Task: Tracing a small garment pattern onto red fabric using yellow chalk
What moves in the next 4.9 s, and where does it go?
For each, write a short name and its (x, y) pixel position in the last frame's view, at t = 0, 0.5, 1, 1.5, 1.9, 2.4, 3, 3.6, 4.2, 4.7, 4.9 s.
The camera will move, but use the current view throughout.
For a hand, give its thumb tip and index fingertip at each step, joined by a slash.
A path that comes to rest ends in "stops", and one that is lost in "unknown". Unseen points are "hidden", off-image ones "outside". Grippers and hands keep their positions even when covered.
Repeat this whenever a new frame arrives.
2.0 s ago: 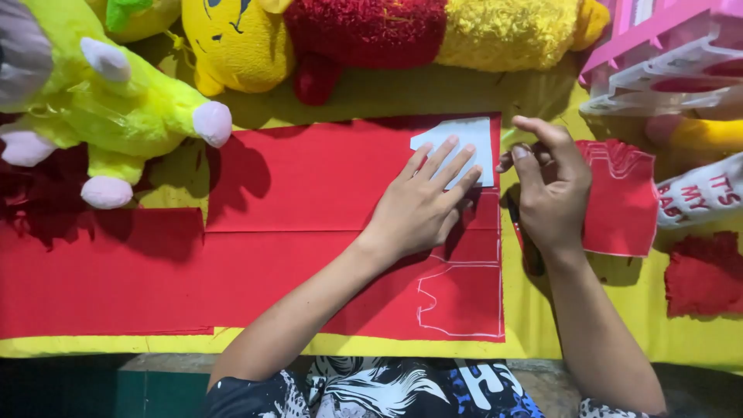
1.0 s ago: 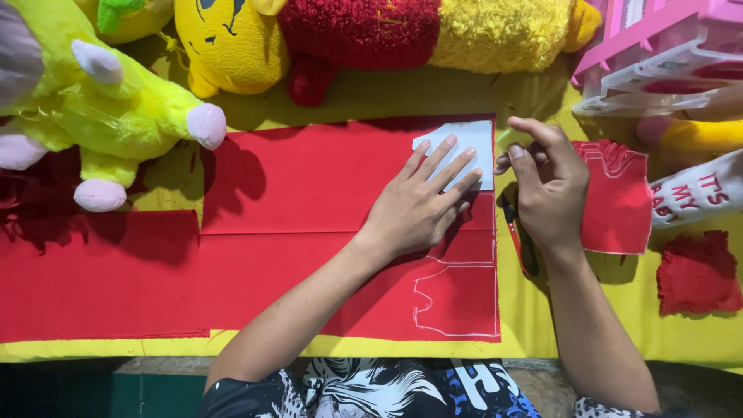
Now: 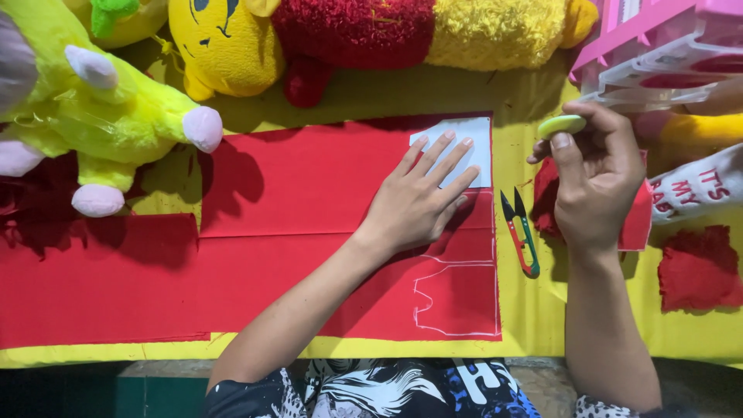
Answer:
yellow tailor's chalk: (562, 125) (549, 129) (533, 131) (508, 125) (497, 119) (495, 116) (495, 116) (494, 150) (495, 180) (506, 169) (503, 153)
left hand: (458, 199)/(474, 172) (447, 200)/(472, 173) (455, 198)/(472, 173) (458, 197)/(473, 170) (456, 195)/(473, 167) (450, 188)/(473, 168) (455, 177)/(485, 157) (469, 183)/(480, 165) (467, 185)/(469, 173) (457, 185)/(467, 177) (454, 184)/(468, 175)
right hand: (561, 129)/(567, 110) (549, 131)/(554, 116) (531, 136)/(544, 114) (509, 128)/(515, 109) (499, 118)/(501, 103) (497, 118)/(501, 104) (495, 120)/(500, 102) (496, 157)/(500, 144) (498, 191)/(500, 179) (509, 171)/(511, 145) (507, 159)/(509, 146)

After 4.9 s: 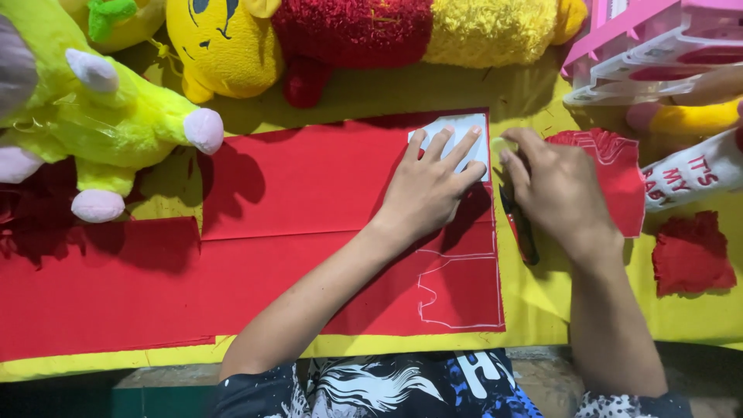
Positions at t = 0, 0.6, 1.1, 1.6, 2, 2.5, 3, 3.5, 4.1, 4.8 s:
yellow tailor's chalk: (502, 146) (484, 106) (470, 108) (472, 107) (470, 109) (440, 110) (442, 105) (403, 123) (402, 129) (435, 119)
left hand: (454, 179)/(468, 170) (454, 185)/(476, 160) (463, 191)/(479, 142) (467, 187)/(479, 140) (461, 187)/(476, 144) (469, 190)/(467, 164) (466, 196)/(470, 163) (459, 203)/(455, 191) (458, 197)/(450, 194) (466, 199)/(475, 153)
right hand: (506, 153)/(507, 140) (491, 109)/(492, 98) (484, 119)/(476, 107) (493, 121)/(479, 101) (494, 127)/(479, 107) (455, 106)/(447, 107) (455, 100)/(450, 98) (414, 121)/(413, 118) (415, 131)/(422, 129) (465, 117)/(446, 114)

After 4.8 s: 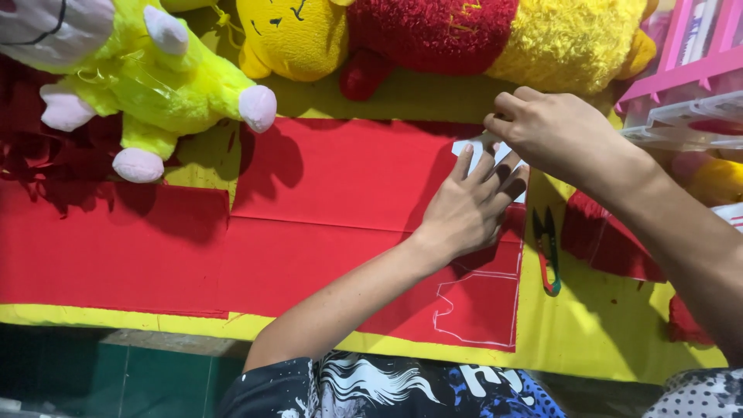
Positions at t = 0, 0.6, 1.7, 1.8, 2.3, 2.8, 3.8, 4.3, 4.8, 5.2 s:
yellow tailor's chalk: (488, 131) (470, 127) hidden hidden (455, 130) (570, 134) (526, 205) hidden hidden hidden
white paper garment pattern: (491, 163) (490, 162) (487, 171) (487, 171) (489, 163) (498, 164) (506, 169) stops
left hand: (504, 216)/(523, 172) (503, 203)/(525, 167) (498, 200)/(502, 198) (495, 200)/(508, 188) (501, 203)/(522, 167) (506, 197)/(526, 168) (503, 169)/(504, 175) (496, 177)/(503, 177) (497, 182)/(509, 172) (502, 182)/(507, 174)
right hand: (518, 135)/(500, 128) (488, 133)/(480, 121) (467, 153)/(462, 162) (469, 149)/(463, 157) (474, 132)/(462, 123) (567, 136)/(581, 126) (546, 225)/(539, 212) (535, 218)/(525, 201) (500, 216)/(498, 220) (495, 214)/(492, 214)

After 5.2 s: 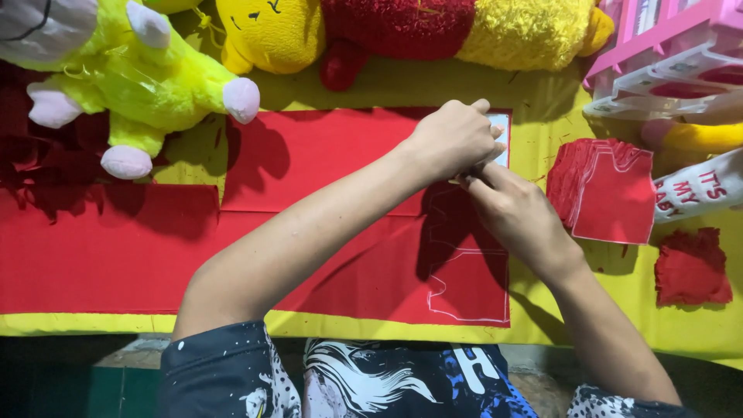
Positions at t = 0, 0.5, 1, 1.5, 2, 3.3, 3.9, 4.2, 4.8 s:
yellow tailor's chalk: hidden (438, 179) hidden hidden hidden (458, 181) (519, 158) (518, 151) (495, 97)
left hand: (480, 161)/(485, 153) (464, 153)/(479, 146) (467, 143)/(479, 145) (462, 147)/(478, 147) (458, 153)/(478, 147) (465, 146)/(478, 147) (472, 144)/(475, 155) (478, 149)/(481, 161) (467, 170)/(502, 147)
right hand: (476, 190)/(473, 191) (455, 190)/(456, 190) (445, 186)/(447, 188) (441, 193)/(443, 192) (465, 190)/(461, 186) (472, 189)/(477, 193) (537, 162)/(532, 156) (533, 158)/(534, 147) (509, 98)/(507, 90)

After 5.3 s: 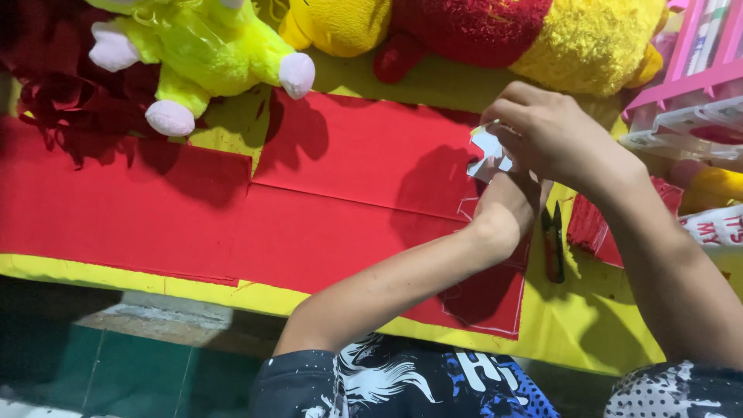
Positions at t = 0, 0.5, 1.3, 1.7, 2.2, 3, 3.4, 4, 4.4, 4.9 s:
yellow tailor's chalk: (478, 130) (464, 152) (463, 183) (461, 186) (458, 190) hidden hidden hidden (455, 152) (461, 156)
white paper garment pattern: (497, 157) (488, 166) (485, 170) (484, 164) hidden hidden hidden (515, 147) (487, 168) (487, 170)
left hand: (509, 196)/(546, 160) (516, 200)/(520, 191) (513, 192)/(524, 185) (514, 187)/(518, 186) (512, 190)/(521, 188) (509, 187)/(520, 178) (515, 189)/(523, 182) (522, 199)/(524, 197) (518, 199)/(530, 184) (508, 197)/(517, 191)
right hand: (490, 130)/(487, 122) (475, 150)/(472, 148) (463, 186)/(470, 182) (464, 176)/(470, 175) (461, 189)/(470, 187) (468, 170)/(478, 165) (471, 170)/(483, 171) (466, 176)/(472, 175) (460, 151)/(468, 152) (468, 159)/(476, 155)

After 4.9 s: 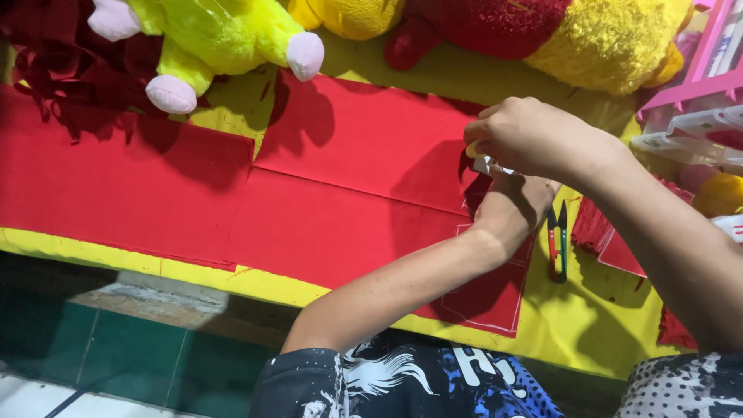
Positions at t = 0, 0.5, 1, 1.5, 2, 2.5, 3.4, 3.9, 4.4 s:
yellow tailor's chalk: (472, 150) (475, 153) (472, 153) (469, 153) (476, 148) (485, 133) (493, 131) (487, 134) (490, 141)
left hand: (517, 195)/(526, 190) (518, 190)/(525, 196) (517, 190)/(520, 192) (520, 194)/(528, 195) (518, 193)/(524, 200) (529, 194)/(536, 190) (527, 192)/(536, 188) (520, 188)/(541, 171) (527, 194)/(536, 189)
right hand: (479, 153)/(487, 150) (492, 159)/(491, 157) (501, 161)/(496, 158) (482, 155)/(483, 156) (492, 144)/(493, 148) (497, 138)/(492, 126) (495, 130)/(487, 121) (489, 143)/(485, 137) (497, 140)/(491, 126)

